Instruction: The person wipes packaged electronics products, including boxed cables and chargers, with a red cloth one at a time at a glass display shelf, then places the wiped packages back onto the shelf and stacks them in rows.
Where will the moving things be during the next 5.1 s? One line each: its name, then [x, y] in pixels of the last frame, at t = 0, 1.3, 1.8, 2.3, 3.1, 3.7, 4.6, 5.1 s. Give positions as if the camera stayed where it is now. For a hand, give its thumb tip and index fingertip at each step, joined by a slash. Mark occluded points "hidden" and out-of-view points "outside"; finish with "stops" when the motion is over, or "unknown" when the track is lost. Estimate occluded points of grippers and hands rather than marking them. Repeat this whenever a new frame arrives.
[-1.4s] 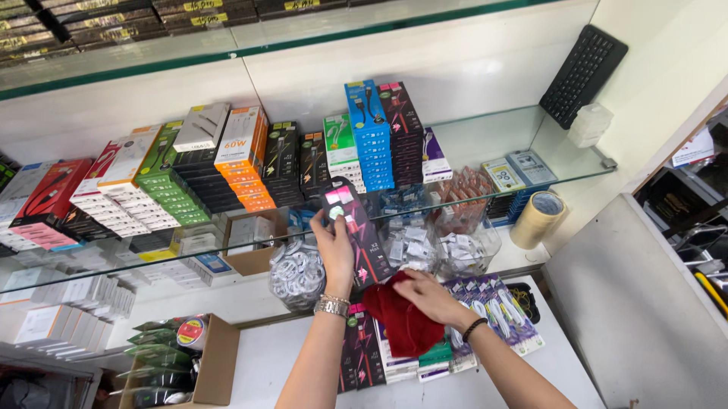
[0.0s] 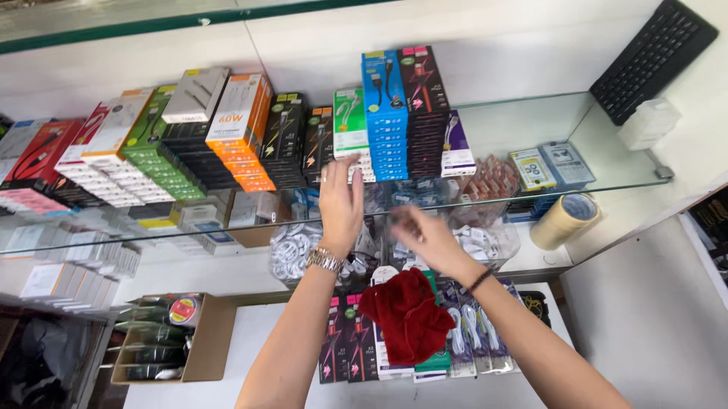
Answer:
red cloth: [406, 317] [343, 283] [379, 235] [369, 288] [401, 335] [409, 315] stops
black and pink cable box: [361, 339] [337, 248] [357, 270] [318, 244] [350, 247] [429, 83] [426, 71] [426, 71]
left hand: [359, 174]/[353, 159] [318, 246]/[361, 244] [371, 267]/[361, 247] [289, 216]/[299, 209] [326, 216]/[328, 210] [406, 115]/[399, 80] [375, 136]/[368, 112] [344, 310]/[325, 316]
right hand: [392, 233]/[392, 214] [348, 288]/[354, 252] [378, 226]/[386, 205] [368, 287]/[372, 259] [397, 299]/[403, 266] [437, 99]/[455, 73] [418, 142]/[423, 126] [399, 335]/[393, 278]

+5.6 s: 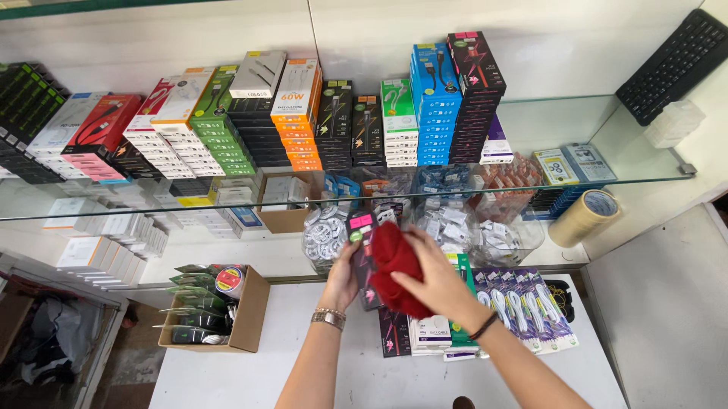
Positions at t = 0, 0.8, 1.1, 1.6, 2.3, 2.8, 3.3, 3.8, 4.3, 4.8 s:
red cloth: [397, 269] [464, 208] [432, 220] [442, 247] [442, 302] [439, 293] [439, 293] [439, 293] [439, 297] [435, 292]
black and pink cable box: [366, 259] [427, 238] [416, 215] [375, 209] [404, 213] [489, 55] [470, 57] [479, 52] stops
black and pink cable box: [394, 331] [394, 331] [394, 331] [394, 331] [394, 331] [394, 331] [394, 331] [394, 331] [394, 331] [394, 312]
left hand: [353, 241]/[368, 236] [421, 233]/[416, 221] [405, 199]/[387, 185] [364, 185]/[353, 185] [382, 187]/[384, 181] [438, 98]/[421, 80] [445, 105]/[440, 78] [446, 102]/[436, 67] [361, 239]/[354, 244] [400, 289]/[385, 290]
right hand: [398, 277]/[406, 235] [462, 194]/[467, 177] [435, 214]/[415, 215] [427, 246]/[425, 230] [433, 258]/[435, 245] [498, 84]/[502, 62] [459, 99]/[470, 60] [469, 84]/[496, 35] [434, 317]/[422, 257] [438, 296]/[437, 264]

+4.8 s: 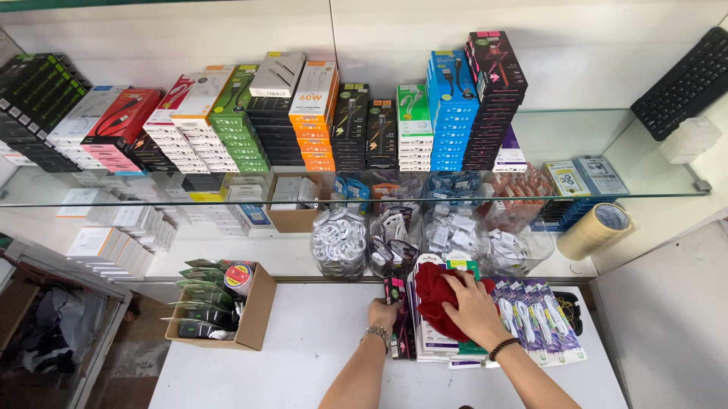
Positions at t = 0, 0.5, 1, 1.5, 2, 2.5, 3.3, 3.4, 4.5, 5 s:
red cloth: [441, 300] [415, 237] [447, 211] [440, 206] [419, 214] [441, 253] [466, 300] [466, 300] [450, 307] [432, 285]
black and pink cable box: [399, 318] [411, 278] [420, 232] [425, 231] [408, 230] [376, 238] [524, 40] [504, 53] stops
purple and white cable box: [432, 324] [432, 324] [432, 324] [432, 324] [432, 324] [432, 324] [432, 324] [432, 324] [427, 308] [439, 280]
left hand: [405, 296]/[389, 295] [386, 220]/[411, 219] [419, 232]/[412, 226] [405, 201]/[397, 190] [400, 200]/[392, 186] [358, 212]/[357, 208] [464, 75]/[441, 65] [471, 72]/[448, 61] [419, 271]/[401, 265] [407, 242]/[431, 247]
right hand: [443, 304]/[444, 272] [413, 240]/[431, 209] [437, 198]/[442, 184] [438, 186]/[423, 190] [415, 213]/[432, 189] [435, 251]/[448, 241] [518, 64]/[518, 55] [504, 64]/[521, 52] [452, 318]/[440, 278] [433, 294]/[441, 259]

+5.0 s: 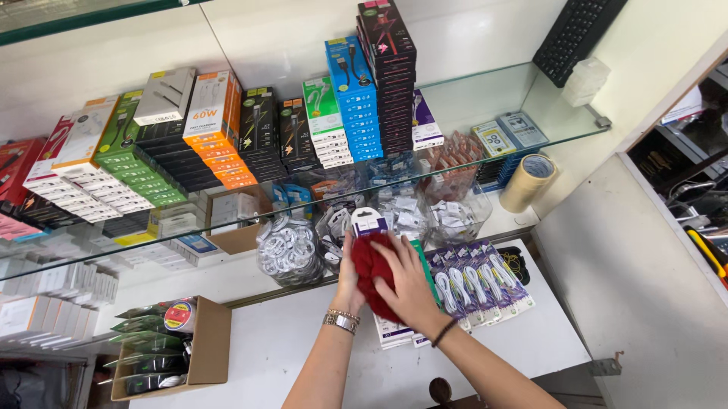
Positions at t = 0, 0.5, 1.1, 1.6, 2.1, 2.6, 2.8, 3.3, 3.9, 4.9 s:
red cloth: [374, 273] [398, 235] [405, 245] [420, 289] [417, 293] [417, 293] [417, 293] [412, 297] [389, 251] [392, 239]
purple and white cable box: [377, 267] [391, 259] [388, 256] [357, 235] [456, 138] [414, 111] [425, 104] stops
purple and white cable box: [392, 326] [392, 326] [392, 326] [392, 326] [392, 326] [385, 311] [383, 307] [379, 298] [388, 275] [368, 228]
left hand: [348, 234]/[374, 233] [394, 252]/[386, 230] [378, 223]/[363, 205] [337, 207]/[322, 196] [411, 171]/[396, 153] [416, 175]/[404, 156] [398, 178]/[394, 166] [378, 267]/[357, 263] [362, 227]/[388, 230] [360, 216]/[356, 199]
right hand: [377, 281]/[376, 246] [395, 221]/[399, 205] [397, 221]/[384, 227] [398, 268]/[411, 241] [455, 157]/[459, 137] [410, 157]/[418, 126] [418, 151]/[430, 121] [415, 310]/[398, 260] [386, 249]/[392, 210] [390, 222]/[388, 208]

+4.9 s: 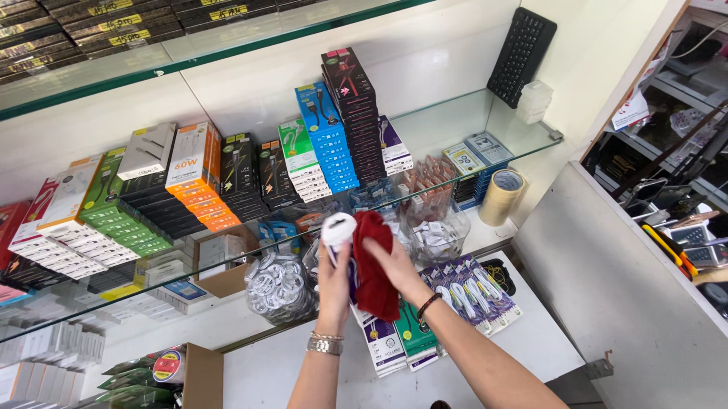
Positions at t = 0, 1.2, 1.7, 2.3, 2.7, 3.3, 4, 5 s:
red cloth: [374, 265] [356, 282] [395, 312] [401, 302] [401, 302] [381, 311] [360, 304] [387, 247]
purple and white cable box: [347, 256] [320, 258] [351, 260] [398, 144] [383, 132] [389, 129] stops
purple and white cable box: [381, 336] [381, 336] [381, 336] [381, 336] [381, 336] [381, 336] [344, 279] [364, 272]
left hand: [340, 245]/[336, 230] [283, 248]/[305, 237] [334, 234]/[330, 233] [385, 184]/[369, 171] [391, 196]/[376, 165] [334, 249]/[325, 240] [335, 270]/[346, 266] [357, 245]/[339, 224]
right hand: [369, 248]/[367, 235] [347, 292]/[340, 257] [387, 272]/[383, 256] [413, 155]/[413, 139] [387, 177]/[387, 149] [384, 328]/[363, 288] [363, 313]/[363, 271] [379, 241]/[368, 245]

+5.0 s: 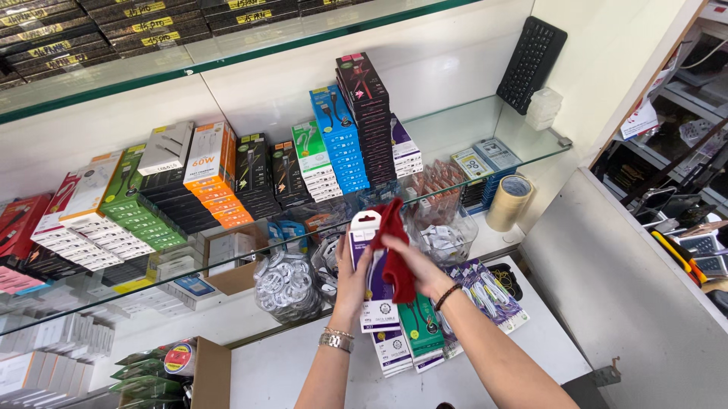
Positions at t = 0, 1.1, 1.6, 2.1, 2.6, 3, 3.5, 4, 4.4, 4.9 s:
red cloth: [395, 250] [410, 291] [413, 303] [413, 303] [413, 303] [407, 306] [371, 298] [395, 254] [389, 250] [383, 283]
purple and white cable box: [373, 273] [348, 261] [426, 184] [396, 137] [397, 128] stops
purple and white cable box: [390, 344] [390, 344] [390, 344] [390, 344] [390, 344] [379, 331] [349, 283] [366, 259] [366, 253] [336, 250]
left hand: [365, 247]/[347, 226] [328, 241]/[325, 233] [399, 194]/[375, 177] [400, 197]/[392, 165] [371, 214]/[368, 217] [377, 301]/[354, 302] [334, 266]/[349, 264] [374, 261]/[360, 244] [371, 258]/[363, 241] [324, 228]/[318, 217]
right hand: [386, 243]/[376, 247] [397, 296]/[419, 256] [432, 214]/[439, 186] [402, 175]/[404, 147] [404, 201]/[405, 192] [405, 327]/[389, 279] [371, 314]/[367, 271] [382, 227]/[385, 207] [379, 228]/[383, 209] [364, 265]/[363, 247]

